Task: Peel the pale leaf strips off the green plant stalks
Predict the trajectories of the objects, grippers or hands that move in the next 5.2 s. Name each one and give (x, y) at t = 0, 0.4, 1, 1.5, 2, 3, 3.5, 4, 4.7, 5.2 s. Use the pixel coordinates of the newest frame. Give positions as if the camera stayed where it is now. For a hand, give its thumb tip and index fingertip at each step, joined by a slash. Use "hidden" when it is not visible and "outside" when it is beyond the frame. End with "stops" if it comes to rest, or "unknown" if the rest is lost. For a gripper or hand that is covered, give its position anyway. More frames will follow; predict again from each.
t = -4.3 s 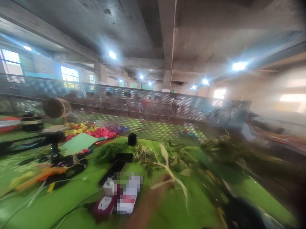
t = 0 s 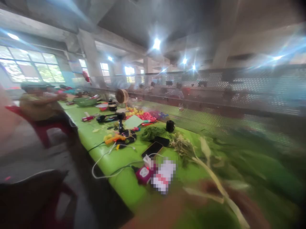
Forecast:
green stalk with pale leaves: (224, 193) (217, 185) (215, 185) (214, 184) (213, 184) (215, 182) (219, 184) (215, 183) (217, 185) (221, 186)
right hand: (229, 195)/(226, 196) (229, 186)/(225, 189) (215, 190)/(214, 195) (217, 197)/(213, 185) (217, 204)/(211, 193) (220, 197)/(210, 189) (228, 191)/(226, 190) (221, 192)/(218, 190) (223, 192)/(218, 188) (224, 186)/(224, 193)

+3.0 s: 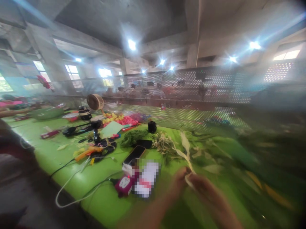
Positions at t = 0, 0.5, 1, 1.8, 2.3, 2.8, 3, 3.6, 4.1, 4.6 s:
green stalk with pale leaves: (192, 173) (195, 174) (193, 174) (194, 175) (197, 175) (191, 172) (193, 174) (196, 175) (194, 176) (197, 180)
left hand: (195, 179)/(194, 178) (192, 174)/(193, 180) (193, 172)/(192, 178) (196, 175)/(195, 178) (200, 181)/(198, 182) (189, 170)/(188, 177) (191, 173)/(192, 176) (198, 179)/(195, 181) (192, 178)/(190, 181) unknown
right hand: (195, 187)/(188, 181) (203, 178)/(201, 178) (197, 181)/(196, 180) (199, 180)/(195, 178) (199, 174)/(200, 181) (195, 179)/(195, 184) (198, 175)/(194, 179) (200, 175)/(204, 183) (197, 182)/(194, 183) (200, 179)/(200, 181)

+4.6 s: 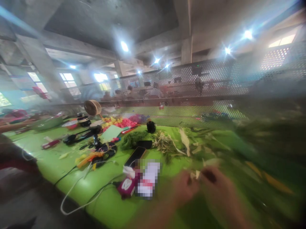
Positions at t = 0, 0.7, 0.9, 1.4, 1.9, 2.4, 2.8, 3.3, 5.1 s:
green stalk with pale leaves: (197, 175) (189, 169) (190, 170) (191, 170) (192, 170) (192, 172) (194, 175) (194, 174) (192, 175)
right hand: (200, 174)/(200, 176) (196, 175)/(194, 175) (199, 192)/(190, 184) unknown

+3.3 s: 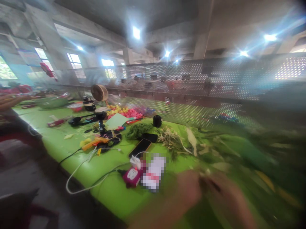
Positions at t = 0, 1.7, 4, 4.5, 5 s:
green stalk with pale leaves: (202, 175) (200, 176) (204, 173) (206, 170) (208, 172)
left hand: (202, 183)/(199, 185) (203, 184)/(202, 185) (213, 176)/(210, 171) (206, 172)/(208, 177) (212, 176)/(213, 177)
right hand: (207, 181)/(203, 181) (204, 183)/(200, 178) (213, 177)/(209, 178) (213, 178)/(211, 182) (217, 177)/(215, 176)

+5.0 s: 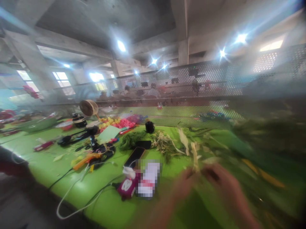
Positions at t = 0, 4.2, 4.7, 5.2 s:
green stalk with pale leaves: (197, 169) (196, 174) (201, 176) (199, 169)
left hand: (200, 172)/(202, 172) (203, 181)/(202, 181) unknown

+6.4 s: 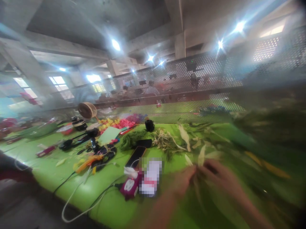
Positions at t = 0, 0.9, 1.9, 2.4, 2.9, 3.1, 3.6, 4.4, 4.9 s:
green stalk with pale leaves: (197, 169) (194, 170) (190, 168) (198, 172) (200, 172) (202, 172) (204, 171) (194, 163) (192, 165)
left hand: (194, 165)/(200, 170) (192, 163)/(198, 169) (192, 162)/(194, 166) (199, 170)/(204, 175) (208, 179)/(214, 178) (208, 183)/(215, 183) (201, 169)/(211, 180) (193, 162)/(196, 163) (190, 160)/(193, 164)
right hand: (201, 167)/(200, 170) (200, 172)/(198, 173) (196, 175)/(199, 183) (204, 165)/(206, 174) (201, 169)/(201, 174) (204, 168)/(205, 175) (211, 161)/(210, 159) (210, 163)/(207, 160) (197, 169)/(196, 173)

